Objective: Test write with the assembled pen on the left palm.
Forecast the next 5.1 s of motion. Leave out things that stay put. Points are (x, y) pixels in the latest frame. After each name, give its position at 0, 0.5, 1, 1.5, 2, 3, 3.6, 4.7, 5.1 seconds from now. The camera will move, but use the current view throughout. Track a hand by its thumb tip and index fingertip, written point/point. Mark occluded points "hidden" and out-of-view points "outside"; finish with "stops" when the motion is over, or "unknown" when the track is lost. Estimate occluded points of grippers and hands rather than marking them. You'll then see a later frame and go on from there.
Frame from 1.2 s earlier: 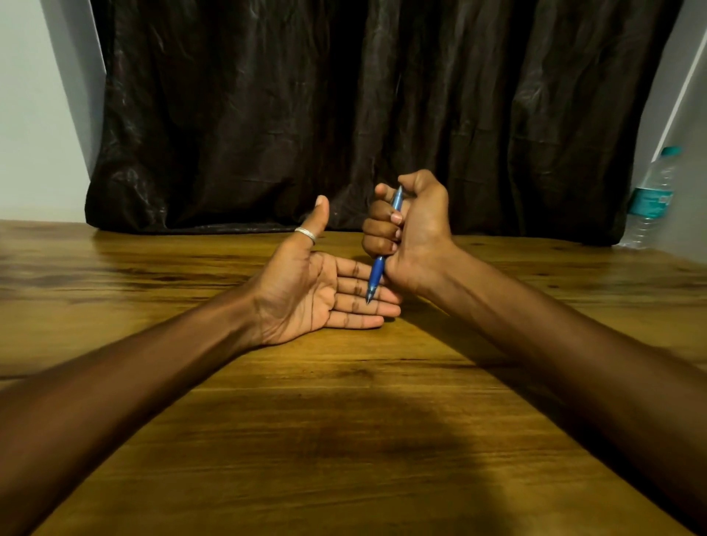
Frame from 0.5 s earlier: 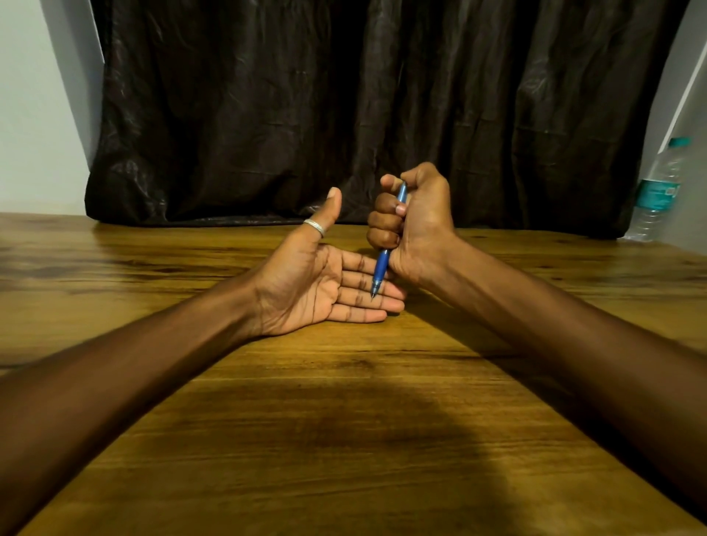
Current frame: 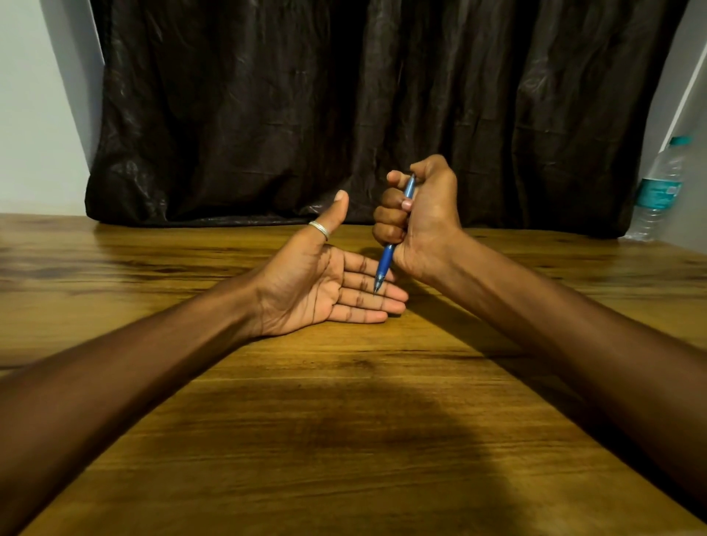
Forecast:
blue pen: (394, 234) (394, 235) (394, 235) (396, 236) (396, 237) (405, 231) (402, 233) (387, 235) (352, 220)
left hand: (348, 194)/(393, 281) (349, 196)/(392, 282) (352, 197)/(394, 282) (354, 199)/(394, 280) (362, 203)/(396, 280) (381, 318)/(403, 279) (389, 306)/(403, 280) (382, 246)/(388, 257) (351, 228)/(360, 236)
right hand: (409, 174)/(394, 182) (408, 175)/(391, 184) (407, 177)/(392, 184) (409, 177)/(393, 184) (410, 178)/(395, 183) (417, 175)/(406, 177) (414, 176)/(403, 179) (402, 173)/(386, 183) (361, 196)/(352, 201)

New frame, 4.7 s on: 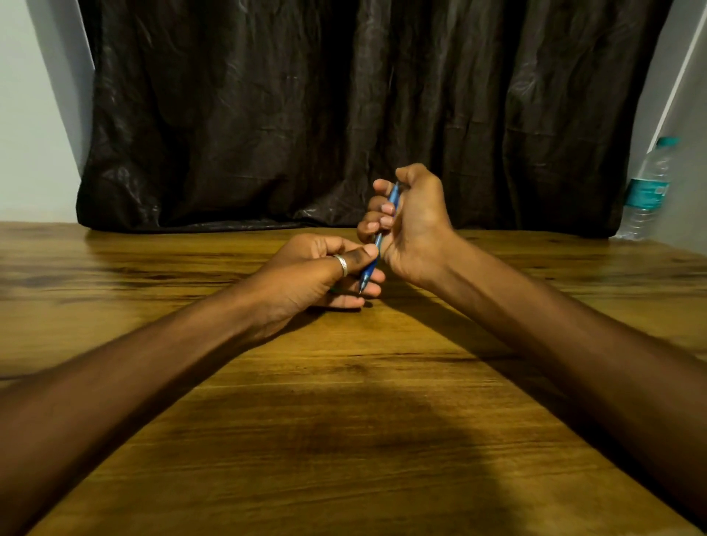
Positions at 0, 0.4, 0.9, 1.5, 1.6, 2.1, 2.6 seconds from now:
blue pen: (379, 239) (344, 224) (373, 259) (378, 291) stops
small teal case with white label: hidden (338, 286) (338, 286) (349, 292) (351, 293) (359, 295) (359, 296)
left hand: (374, 249)/(380, 260) (343, 233)/(352, 240) (337, 249)/(342, 254) (354, 276)/(347, 285) (353, 278)/(349, 288) (350, 280)/(354, 292) (347, 282)/(353, 292)
right hand: (393, 176)/(377, 187) (353, 200)/(344, 206) (366, 243)/(369, 247) (364, 281)/(376, 283) stops

